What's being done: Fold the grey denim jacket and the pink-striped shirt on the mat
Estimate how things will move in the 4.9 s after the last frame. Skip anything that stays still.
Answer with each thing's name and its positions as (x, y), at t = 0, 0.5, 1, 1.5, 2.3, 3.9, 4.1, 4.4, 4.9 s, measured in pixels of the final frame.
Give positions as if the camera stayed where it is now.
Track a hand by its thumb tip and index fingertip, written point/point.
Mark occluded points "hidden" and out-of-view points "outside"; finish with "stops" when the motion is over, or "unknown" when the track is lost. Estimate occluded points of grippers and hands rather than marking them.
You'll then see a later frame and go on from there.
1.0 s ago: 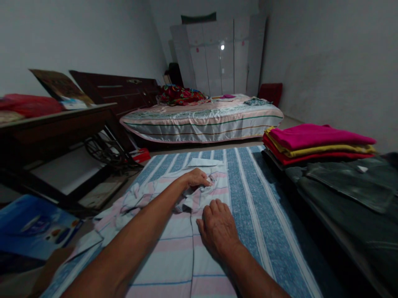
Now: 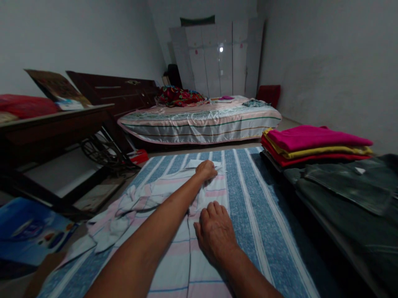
pink-striped shirt: (177, 233) (178, 231) (168, 219) (167, 211) (170, 227) (162, 221) (162, 219) (164, 217) (173, 236)
left hand: (214, 174)/(214, 174) (218, 175)/(215, 174) (221, 179)/(222, 179) (219, 174)/(218, 180) (218, 180)/(220, 182) (224, 172)/(222, 172) (223, 169)/(221, 168) (223, 167)/(222, 166) (213, 167)/(216, 163)
right hand: (198, 223)/(202, 216) (199, 222)/(202, 217) (199, 223)/(201, 213) (198, 222)/(201, 215) (224, 170)/(221, 173) (222, 161)/(223, 165) (225, 162)/(224, 166) (223, 179)/(225, 176) (223, 198)/(225, 187)

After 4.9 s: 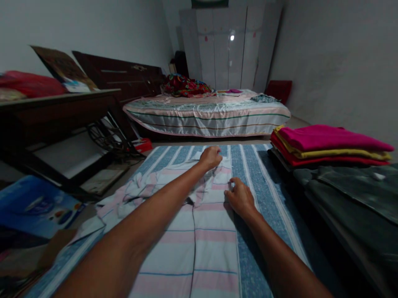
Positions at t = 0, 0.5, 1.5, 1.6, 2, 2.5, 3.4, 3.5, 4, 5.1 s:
pink-striped shirt: (177, 223) (172, 249) (164, 219) (164, 219) (166, 219) stops
left hand: (220, 161)/(222, 157) (194, 213)/(190, 212) (218, 207)/(221, 198) (219, 207)/(222, 198) (220, 204)/(226, 198) (222, 199)/(229, 194) (227, 210)/(234, 205) (227, 209)/(233, 204) (227, 213)/(235, 206) (215, 202)/(215, 198)
right hand: (228, 192)/(230, 182) (229, 190)/(228, 186) (230, 188)/(229, 185) (230, 188)/(229, 185) (230, 187)/(229, 185) (234, 186)/(234, 183) (234, 184)/(233, 184) (234, 184)/(233, 184) (234, 185)/(233, 185) (226, 190)/(226, 193)

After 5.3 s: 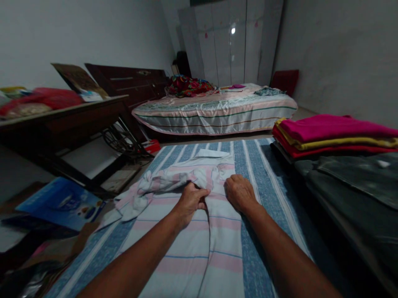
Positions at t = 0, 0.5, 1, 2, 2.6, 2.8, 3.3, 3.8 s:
pink-striped shirt: (172, 209) (184, 215) (187, 214) (190, 213) (192, 212) (194, 213) (196, 218) (193, 215)
left hand: (212, 193)/(209, 188) (214, 168)/(217, 165) (224, 167)/(221, 163) (223, 164)/(221, 163) (230, 160)/(229, 161) (233, 158)/(231, 159) (235, 158)/(235, 158) (233, 155)/(230, 153)
right hand: (228, 184)/(229, 187) (228, 185)/(229, 188) (228, 184)/(228, 187) (228, 183)/(229, 186) (230, 183)/(230, 185) (230, 183)/(230, 185) (227, 181)/(226, 177) (219, 187)/(226, 175)

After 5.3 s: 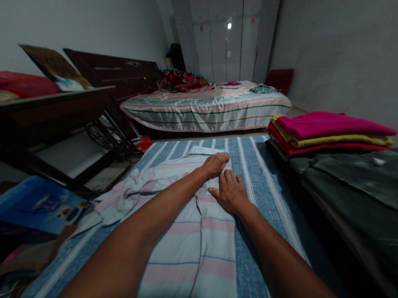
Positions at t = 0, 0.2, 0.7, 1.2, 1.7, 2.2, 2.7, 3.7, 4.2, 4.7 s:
pink-striped shirt: (182, 217) (182, 219) (173, 242) (146, 272) outside outside outside outside (134, 296) (139, 292)
left hand: (226, 163)/(229, 163) (221, 169)/(225, 167) (210, 193)/(215, 190) outside outside outside outside (205, 240)/(204, 246) (202, 241)/(205, 234) (225, 245)/(228, 227)
right hand: (209, 187)/(221, 173) (209, 188)/(221, 174) (212, 190)/(221, 176) (216, 220)/(221, 202) outside/(215, 291) outside unknown

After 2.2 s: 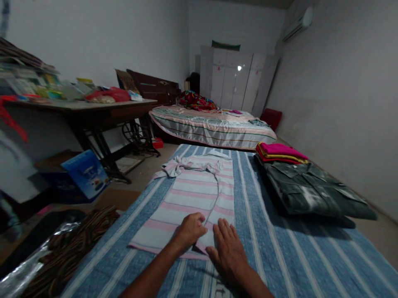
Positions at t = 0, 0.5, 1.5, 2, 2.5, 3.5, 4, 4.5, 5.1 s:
left hand: (205, 231)/(205, 224) (211, 213)/(208, 214) (219, 187)/(218, 190) (217, 189)/(218, 187) (227, 191)/(229, 187) (232, 196)/(234, 190) (229, 194)/(232, 191) (226, 190)/(231, 190) (226, 191)/(230, 192)
right hand: (208, 250)/(213, 228) (206, 258)/(214, 229) (214, 254)/(212, 249) (211, 255)/(212, 246) (211, 255)/(212, 246) (210, 254)/(211, 244) (232, 203)/(230, 205) (231, 190)/(233, 195) (230, 189)/(232, 192)

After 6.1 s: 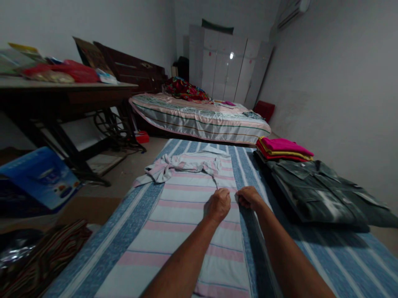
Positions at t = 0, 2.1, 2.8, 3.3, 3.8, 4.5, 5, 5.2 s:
pink-striped shirt: (188, 210) (189, 205) (191, 197) (193, 196) (197, 194) (193, 197) (194, 200) (195, 200)
left hand: (227, 195)/(231, 195) (218, 189)/(219, 187) (215, 186)/(216, 184) (219, 186)/(220, 185) (227, 182)/(231, 186) (227, 185)/(230, 185) (228, 184)/(234, 184) (228, 183)/(234, 183)
right hand: (234, 191)/(235, 195) (232, 193)/(234, 194) (219, 195)/(222, 196) (221, 192)/(220, 194) (220, 192)/(220, 195) (236, 184)/(231, 179) stops

